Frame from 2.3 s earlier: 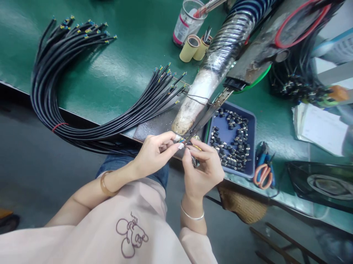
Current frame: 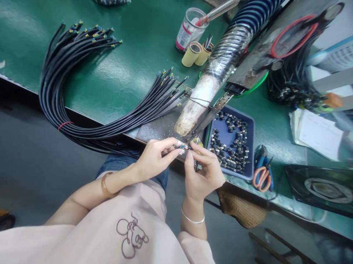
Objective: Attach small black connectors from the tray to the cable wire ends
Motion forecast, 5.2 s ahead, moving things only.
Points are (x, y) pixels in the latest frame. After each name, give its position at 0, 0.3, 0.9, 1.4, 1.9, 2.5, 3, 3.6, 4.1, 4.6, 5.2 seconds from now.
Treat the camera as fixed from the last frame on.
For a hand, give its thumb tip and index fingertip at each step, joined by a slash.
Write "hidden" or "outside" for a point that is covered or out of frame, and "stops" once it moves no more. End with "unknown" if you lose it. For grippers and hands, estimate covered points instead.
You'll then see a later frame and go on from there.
black cable with colored wire ends: (167, 150) (165, 152) (165, 148) (164, 146) (166, 145) (167, 144) (167, 144) (167, 146) (166, 148) (168, 158) (162, 149)
small black connector: (187, 147) (187, 150) (188, 150) (184, 145) (187, 146) (190, 144) (189, 143) (189, 145) (188, 147) (192, 159) (184, 150)
left hand: (182, 151)/(180, 152) (182, 153)/(178, 157) (187, 153)/(175, 158) (180, 148)/(174, 154) (182, 147)/(175, 153) (186, 146)/(182, 148) (184, 145)/(181, 148) (184, 147)/(179, 153) (182, 149)/(179, 156) (183, 162)/(186, 163) (179, 151)/(175, 155)
right hand: (187, 152)/(188, 155) (188, 152)/(189, 156) (187, 153)/(188, 156) (211, 171)/(214, 167) (188, 152)/(188, 154) (189, 149)/(189, 150) (187, 147)/(188, 148) (186, 150)/(189, 152) (196, 154)/(197, 156) (194, 157)/(191, 158) (208, 163)/(210, 157)

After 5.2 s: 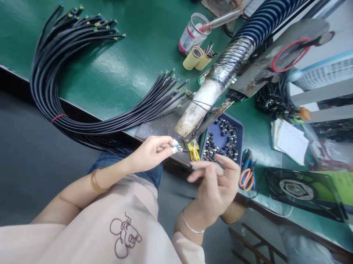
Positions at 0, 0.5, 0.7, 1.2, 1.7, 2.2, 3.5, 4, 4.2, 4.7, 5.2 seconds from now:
black cable with colored wire ends: (162, 148) (166, 146) (167, 144) (167, 144) (167, 150) (166, 155) (167, 146) (168, 143) (168, 143) (169, 143) (168, 148)
small black connector: (184, 150) (187, 145) (188, 144) (188, 144) (188, 149) (190, 156) (188, 146) (190, 144) (190, 143) (190, 144) (188, 147)
left hand: (179, 151)/(174, 155) (179, 145)/(176, 150) (181, 143)/(178, 149) (183, 143)/(179, 148) (182, 149)/(179, 153) (184, 158)/(187, 161) (180, 149)/(176, 157) (182, 146)/(180, 152) (183, 146)/(179, 150) (185, 146)/(179, 150) (181, 149)/(174, 157)
right hand: (206, 164)/(208, 158) (185, 150)/(186, 154) (186, 149)/(188, 153) (185, 151)/(188, 157) (186, 155)/(190, 159) (194, 152)/(196, 156) (186, 151)/(187, 154) (186, 147)/(189, 150) (186, 148)/(189, 152) (187, 151)/(189, 156) (186, 152)/(188, 155)

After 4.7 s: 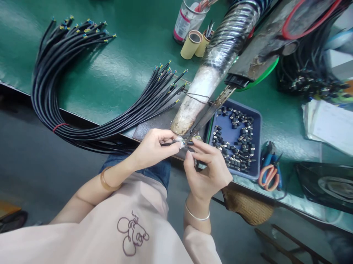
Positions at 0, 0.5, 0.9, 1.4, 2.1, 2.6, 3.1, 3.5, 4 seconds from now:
black cable with colored wire ends: (166, 143) (166, 148) (165, 147) (166, 145) (165, 150) (165, 147) (165, 146) (163, 149) (162, 153)
small black connector: (189, 143) (187, 147) (187, 144) (189, 144) (186, 150) (186, 144) (187, 143) (186, 149) (186, 154)
left hand: (183, 146)/(177, 150) (179, 149)/(173, 158) (179, 146)/(174, 154) (180, 144)/(177, 152) (179, 151)/(167, 158) (181, 146)/(173, 152) (181, 144)/(177, 152) (182, 148)/(175, 158) (180, 155)/(171, 162)
right hand: (186, 150)/(188, 156) (186, 152)/(188, 155) (185, 147)/(187, 150) (188, 146)/(189, 150) (206, 160)/(209, 159) (185, 148)/(186, 154) (186, 148)/(187, 153) (188, 150)/(189, 153) (185, 154)/(186, 156)

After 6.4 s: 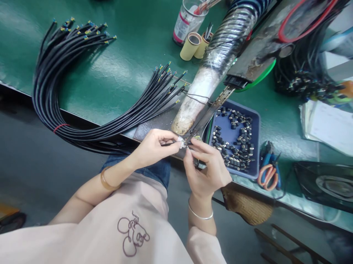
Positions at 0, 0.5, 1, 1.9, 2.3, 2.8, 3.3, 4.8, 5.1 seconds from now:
black cable with colored wire ends: (166, 142) (167, 148) (165, 152) (164, 140) (165, 141) (165, 144) (164, 146) (163, 152) (162, 150)
small black connector: (188, 142) (188, 147) (188, 152) (189, 142) (189, 143) (188, 145) (187, 148) (185, 154) (186, 151)
left hand: (185, 149)/(180, 151) (180, 151)/(179, 157) (179, 153)/(179, 159) (181, 144)/(182, 147) (181, 145)/(183, 149) (179, 147)/(178, 153) (178, 149)/(179, 153) (178, 154)/(176, 158) (179, 151)/(175, 156)
right hand: (187, 148)/(187, 155) (185, 153)/(187, 159) (189, 154)/(187, 150) (190, 143)/(185, 143) (190, 144)/(185, 145) (189, 146)/(184, 147) (189, 149)/(183, 148) (186, 155)/(186, 157) (220, 166)/(227, 162)

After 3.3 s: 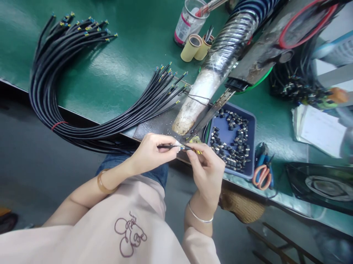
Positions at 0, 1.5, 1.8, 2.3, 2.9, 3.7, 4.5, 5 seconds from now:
right hand: (188, 149)/(183, 148) (186, 154)/(186, 156) (219, 166)/(226, 162) (184, 151)/(186, 156) (187, 149)/(188, 153) (186, 153)/(187, 158) (185, 151)/(185, 153) (185, 148)/(188, 151)

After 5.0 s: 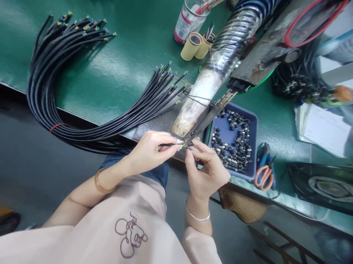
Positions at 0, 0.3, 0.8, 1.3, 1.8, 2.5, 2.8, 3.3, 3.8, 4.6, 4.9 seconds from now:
black cable with colored wire ends: (165, 145) (164, 145) (163, 144) (164, 154) (160, 158) (162, 155) (162, 151) (166, 145) (165, 145) (167, 147) (167, 147)
small black connector: (189, 144) (189, 144) (188, 144) (189, 158) (186, 161) (186, 156) (185, 151) (187, 145) stops
left hand: (179, 146)/(177, 155) (180, 146)/(183, 151) (179, 146)/(180, 152) (179, 158)/(177, 163) (179, 163)/(178, 168) (176, 156)/(178, 160) (178, 154)/(178, 158) (182, 147)/(181, 149) (182, 149)/(179, 150) (181, 147)/(185, 149) (181, 147)/(185, 148)
right hand: (186, 150)/(188, 153) (185, 149)/(186, 151) (184, 152)/(185, 159) (210, 159)/(204, 155) (189, 161)/(185, 161) (196, 162)/(192, 159) (205, 159)/(209, 159) (187, 151)/(188, 155) (185, 153)/(187, 158) (186, 149)/(186, 150) (186, 150)/(188, 154)

